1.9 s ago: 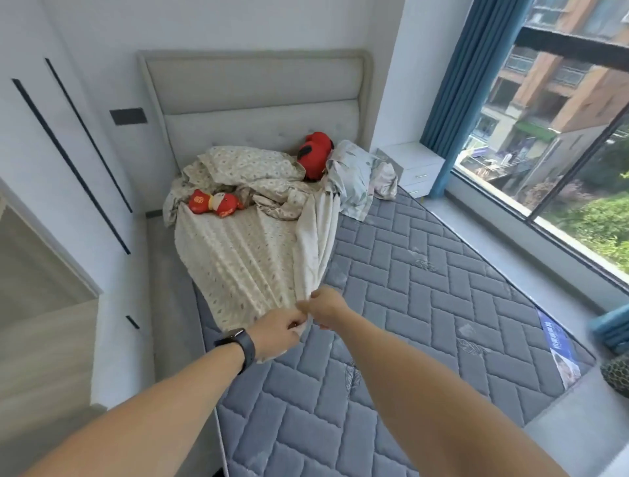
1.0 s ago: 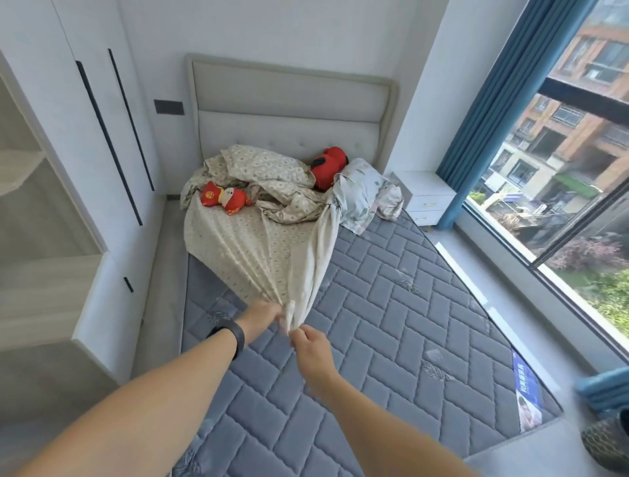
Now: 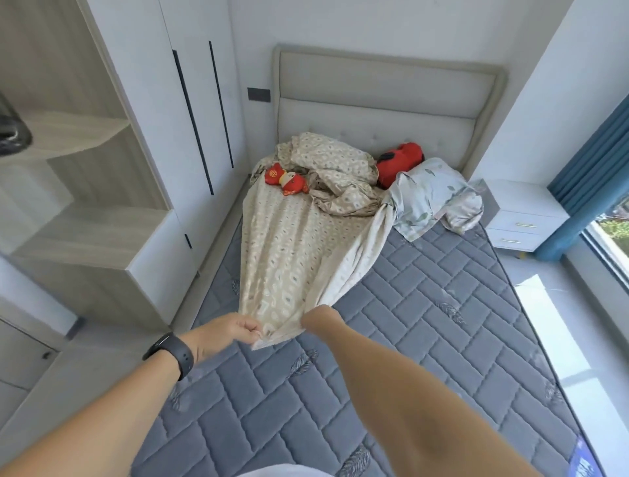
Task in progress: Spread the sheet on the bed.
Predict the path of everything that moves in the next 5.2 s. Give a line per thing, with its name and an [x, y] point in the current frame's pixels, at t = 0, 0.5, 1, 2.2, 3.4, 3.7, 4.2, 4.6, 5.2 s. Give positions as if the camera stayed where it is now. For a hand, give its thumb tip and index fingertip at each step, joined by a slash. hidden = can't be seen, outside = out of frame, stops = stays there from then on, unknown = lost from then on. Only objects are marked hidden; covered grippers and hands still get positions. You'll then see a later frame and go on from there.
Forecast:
beige patterned bed sheet: [300, 248] [306, 236] [297, 244] [302, 254] [301, 240] [288, 250] [288, 267] [281, 266] [293, 266]
left hand: [258, 341]/[245, 340] [303, 329]/[308, 319] [303, 341]/[308, 346] [311, 342]/[309, 343] [322, 284]/[302, 286] [309, 296]/[313, 294] [255, 367]/[248, 351] [297, 293]/[307, 297] [297, 358]/[303, 362]
right hand: [311, 319]/[311, 327] [316, 300]/[311, 324] [307, 301]/[313, 324] [323, 335]/[323, 349] [306, 326]/[321, 348] [322, 305]/[318, 334] [345, 306]/[342, 314] [276, 323]/[287, 343] [343, 265]/[353, 288]

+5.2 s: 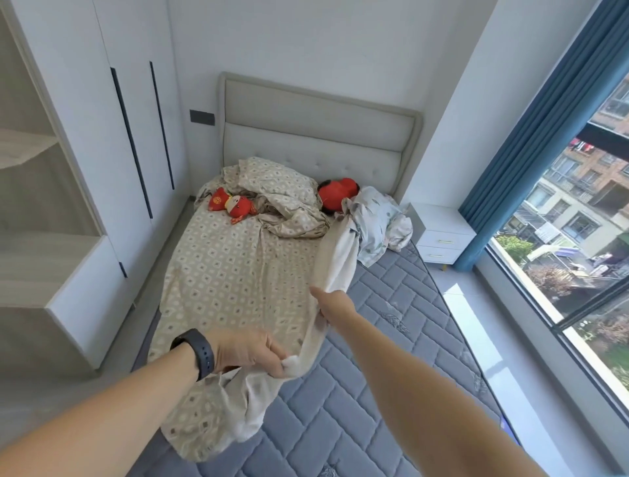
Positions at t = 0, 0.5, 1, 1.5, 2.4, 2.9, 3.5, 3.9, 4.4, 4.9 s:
beige patterned bed sheet: [251, 290] [261, 292] [271, 291] [264, 290] [259, 290] [300, 310] [250, 321] stops
left hand: [280, 377]/[286, 380] [251, 348]/[250, 348] [330, 313]/[331, 330] [342, 310]/[336, 329] [306, 334]/[286, 344] [329, 384]/[324, 388] [462, 373]/[461, 380] [519, 363]/[526, 369] [609, 345]/[618, 348] [583, 316]/[588, 316]
right hand: [311, 285]/[320, 306] [401, 296]/[387, 299] [354, 328]/[356, 340] [320, 347]/[334, 363] [359, 321]/[359, 335] [400, 368]/[398, 379] [497, 358]/[498, 370] [547, 355]/[553, 362] [619, 315]/[614, 321] [599, 304]/[599, 306]

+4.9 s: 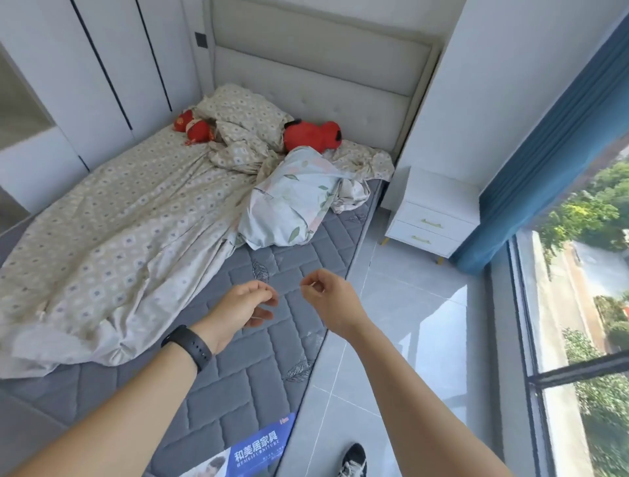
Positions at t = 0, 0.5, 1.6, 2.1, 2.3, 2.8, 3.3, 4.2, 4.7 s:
light blue floral pillow: [290, 199] [290, 199] [290, 199] [297, 202] [296, 211] [301, 193] [283, 128] [290, 123] [290, 123]
purple plush toy: hidden hidden hidden hidden [285, 187] [285, 187] [285, 187] [293, 180] [297, 181]
left hand: [267, 293]/[276, 297] [359, 236]/[367, 239] [317, 127]/[317, 130] [305, 139]/[307, 145] [307, 149]/[308, 154] [328, 146]/[329, 151] [332, 112]/[334, 115] [314, 158]/[317, 162] [311, 171]/[313, 175]
right hand: [307, 289]/[303, 290] [407, 226]/[396, 219] [331, 148]/[329, 150] [302, 143]/[294, 144] [315, 157]/[304, 157] [323, 130]/[319, 133] [331, 91]/[325, 89] [314, 149]/[308, 151] [309, 175]/[310, 179]

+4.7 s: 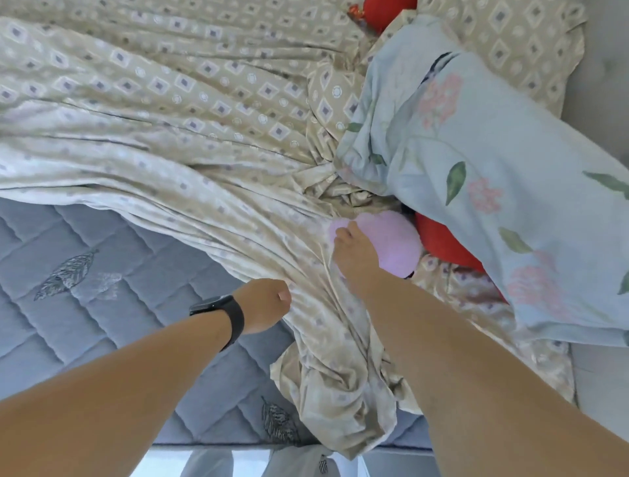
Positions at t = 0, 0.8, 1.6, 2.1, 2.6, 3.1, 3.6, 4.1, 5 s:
beige patterned bed sheet: [211, 128] [211, 128] [234, 181] [213, 183] [7, 176] outside hidden hidden hidden
purple plush toy: [383, 243] [417, 208] [416, 242] stops
left hand: [282, 298]/[288, 303] [339, 287]/[332, 293] [279, 321]/[274, 330] [230, 366]/[225, 380] [203, 452]/[195, 403] unknown
right hand: [346, 277]/[342, 283] [451, 222]/[453, 202] [358, 310]/[360, 307] [344, 329]/[346, 327] outside outside unknown

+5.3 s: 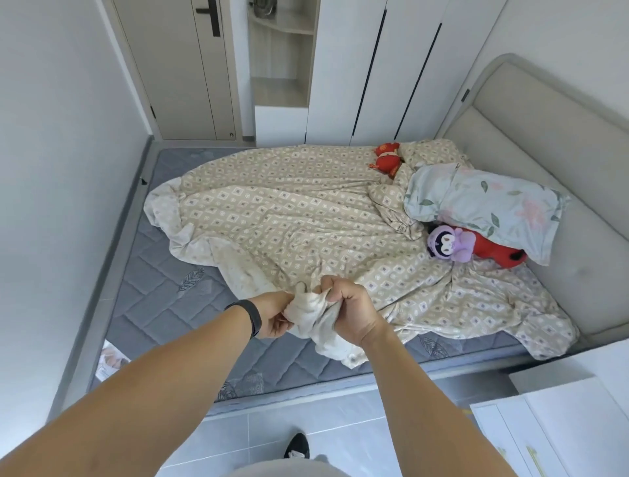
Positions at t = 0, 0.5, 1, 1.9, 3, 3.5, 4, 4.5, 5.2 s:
beige patterned bed sheet: [310, 231] [288, 216] [211, 201] [169, 205] [122, 160] [139, 128] [152, 136] [138, 150] [145, 153]
left hand: [298, 300]/[295, 310] [267, 282]/[278, 276] [202, 280]/[205, 261] [153, 301]/[134, 288] [132, 212]/[117, 211] [131, 194]/[123, 176] [115, 187]/[117, 195] [53, 233]/[64, 225] [83, 218]/[94, 218]
right hand: [324, 299]/[334, 297] [281, 261]/[299, 255] [198, 260]/[189, 273] [161, 303]/[171, 301] [119, 266]/[140, 255] [123, 193]/[121, 190] [88, 239]/[79, 242] [7, 298]/[2, 293] [95, 231]/[94, 227]

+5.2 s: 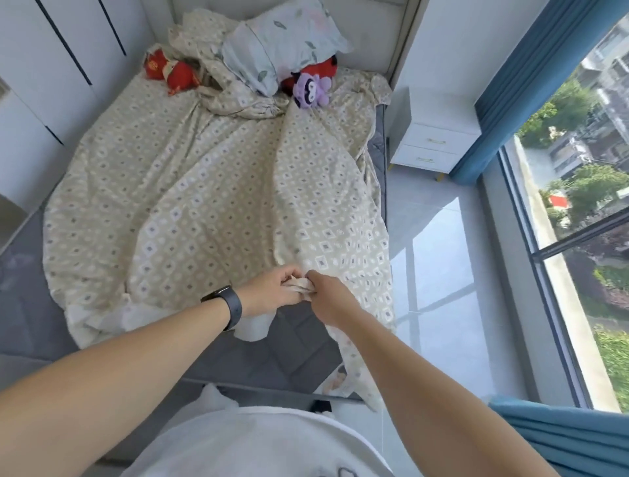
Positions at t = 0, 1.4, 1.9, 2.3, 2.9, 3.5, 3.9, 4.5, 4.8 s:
beige patterned bed sheet: [221, 211] [144, 179] [135, 188] [72, 164] [26, 157] [31, 159] [31, 160] [38, 166] [34, 164]
left hand: [304, 298]/[303, 289] [124, 262]/[138, 271] [74, 263]/[78, 271] [41, 201]/[45, 205] [10, 197]/[14, 213] outside outside outside/[1, 158] outside
right hand: [313, 295]/[309, 293] [162, 297]/[188, 279] [127, 271]/[127, 278] [36, 226]/[65, 224] [47, 214]/[73, 204] [92, 184]/[74, 171] [26, 186]/[26, 198] [24, 172]/[49, 148] [18, 158]/[10, 164]

